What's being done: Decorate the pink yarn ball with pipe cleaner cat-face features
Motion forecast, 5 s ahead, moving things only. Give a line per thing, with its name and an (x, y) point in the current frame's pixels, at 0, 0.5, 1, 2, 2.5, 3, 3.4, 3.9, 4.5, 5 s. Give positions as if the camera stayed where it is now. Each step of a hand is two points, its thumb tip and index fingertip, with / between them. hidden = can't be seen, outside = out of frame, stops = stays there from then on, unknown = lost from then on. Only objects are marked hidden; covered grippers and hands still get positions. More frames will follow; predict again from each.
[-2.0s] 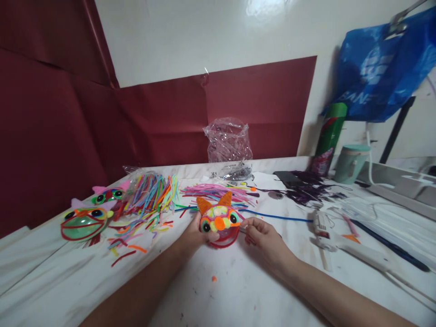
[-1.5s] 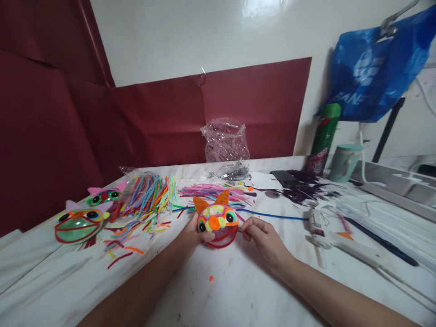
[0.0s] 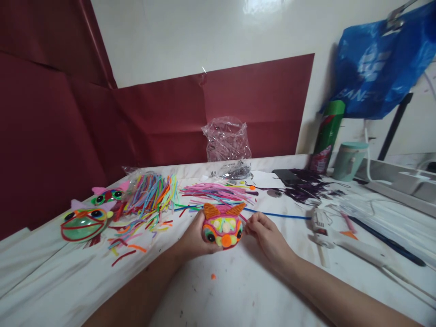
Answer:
pink yarn ball with orange cat face: (223, 228) (224, 224) (227, 222) (230, 219) (238, 216) (233, 220) (230, 224) (226, 223) stops
short orange pipe cleaner: hidden hidden hidden (216, 251) (218, 252) (187, 234) (168, 223) stops
left hand: (225, 249)/(217, 212) (220, 236)/(217, 213) (222, 240)/(215, 208) (219, 229)/(215, 210) (225, 254)/(221, 253) (185, 215)/(189, 212) (226, 241)/(220, 214) (220, 230)/(217, 213) (220, 231)/(218, 211) (221, 230)/(218, 209)
right hand: (247, 222)/(257, 227) (231, 239)/(233, 210) (237, 227)/(232, 217) (245, 212)/(231, 212) (251, 213)/(240, 209) unknown

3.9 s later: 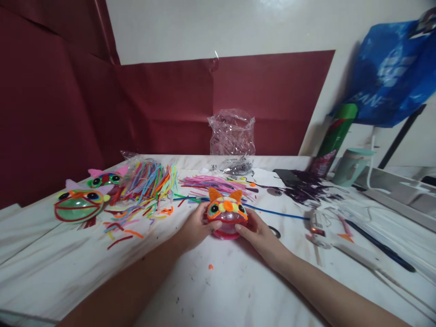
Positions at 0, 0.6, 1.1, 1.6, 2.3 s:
left hand: (221, 223)/(218, 206) (221, 224)/(220, 203) (223, 222)/(220, 202) (223, 224)/(218, 203) (225, 232)/(218, 204)

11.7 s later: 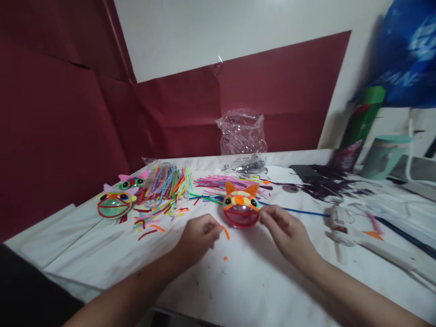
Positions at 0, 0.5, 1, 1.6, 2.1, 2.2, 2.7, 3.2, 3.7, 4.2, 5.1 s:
pink yarn ball with orange cat face: (240, 209) (241, 198) stops
short orange pipe cleaner: (225, 232) hidden hidden (246, 223) (244, 230) (243, 227) (243, 228) (244, 228) (242, 227) stops
left hand: (223, 231)/(221, 237) (180, 207)/(181, 212) (192, 202)/(191, 206) (250, 231)/(242, 226) (243, 228)/(236, 233) (240, 226)/(233, 231) (243, 228)/(240, 235) (241, 227)/(240, 235) (241, 227)/(238, 234) (242, 227)/(237, 235) (234, 218)/(231, 223)
right hand: (260, 215)/(259, 221) (240, 246)/(244, 254) (242, 241)/(246, 249) (247, 225)/(248, 234) (244, 230)/(242, 241) (246, 226)/(242, 234) (248, 227)/(248, 238) (245, 227)/(250, 237) (246, 228)/(248, 237) (242, 229)/(244, 239) (244, 224)/(249, 231)

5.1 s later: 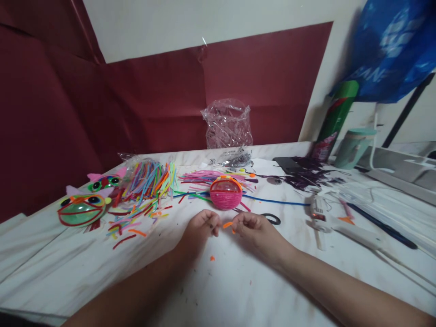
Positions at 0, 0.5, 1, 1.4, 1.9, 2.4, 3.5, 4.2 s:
pink yarn ball with orange cat face: (225, 193) (226, 196) (229, 200) (234, 204) (235, 205) (235, 205) (231, 208) (231, 207)
short orange pipe cleaner: (228, 224) (246, 202) (243, 203) (240, 207) (241, 210) hidden hidden hidden
left hand: (219, 217)/(217, 223) (225, 184)/(219, 175) (233, 204)/(221, 185) (238, 217)/(229, 191) (241, 220)/(231, 193) (236, 207)/(227, 188) (232, 214)/(228, 198) (232, 213)/(229, 195)
right hand: (229, 224)/(234, 231) (248, 197)/(252, 203) (245, 202)/(250, 207) (245, 206)/(248, 210) (248, 209)/(249, 212) (248, 209)/(250, 213) (240, 213)/(241, 198) (239, 211)/(242, 198)

